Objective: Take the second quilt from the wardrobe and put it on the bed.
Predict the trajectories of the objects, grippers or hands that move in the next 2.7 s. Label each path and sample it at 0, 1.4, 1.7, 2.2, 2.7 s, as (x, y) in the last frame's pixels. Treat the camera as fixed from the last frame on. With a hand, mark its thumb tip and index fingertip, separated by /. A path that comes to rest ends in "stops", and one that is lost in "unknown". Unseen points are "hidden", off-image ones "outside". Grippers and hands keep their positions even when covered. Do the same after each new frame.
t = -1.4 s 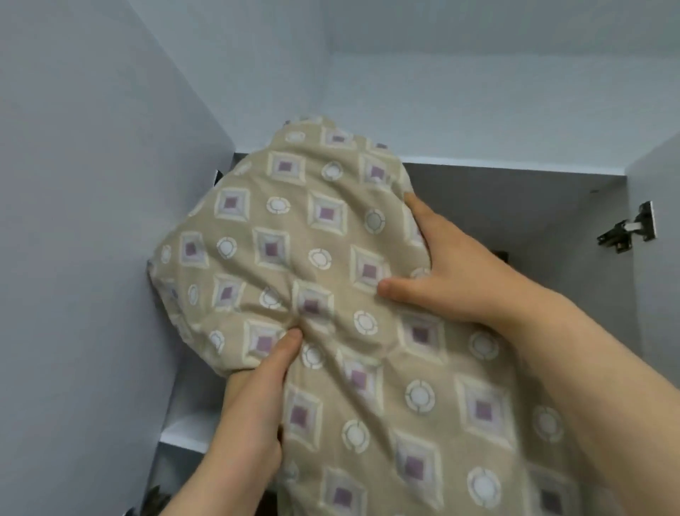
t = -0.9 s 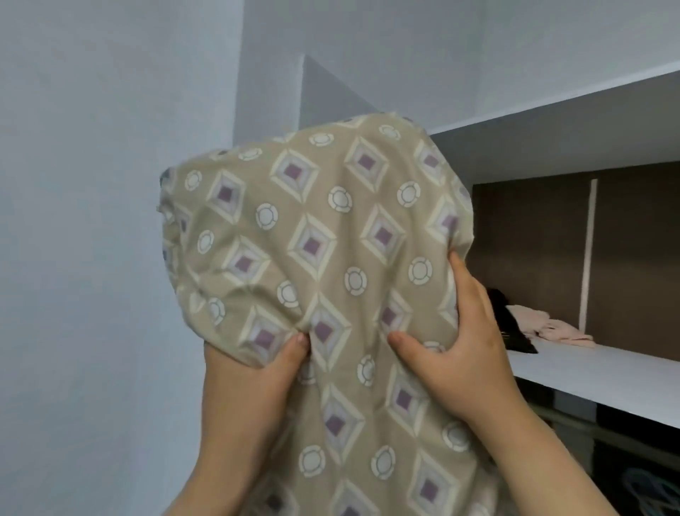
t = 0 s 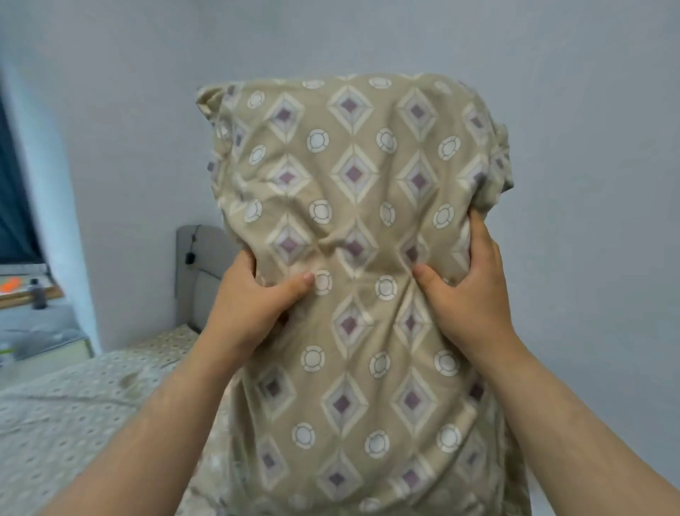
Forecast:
beige diamond-patterned pillow-like quilt: (359, 303) (252, 351) (231, 377) (233, 383) (235, 386)
left hand: (316, 278)/(290, 245) (229, 341)/(215, 333) (231, 382)/(200, 385) (235, 384)/(219, 374) (236, 384)/(221, 377)
right hand: (413, 261)/(467, 203) (257, 326)/(261, 308) (247, 365)/(250, 354) (238, 377)/(237, 364) (246, 356)/(244, 350)

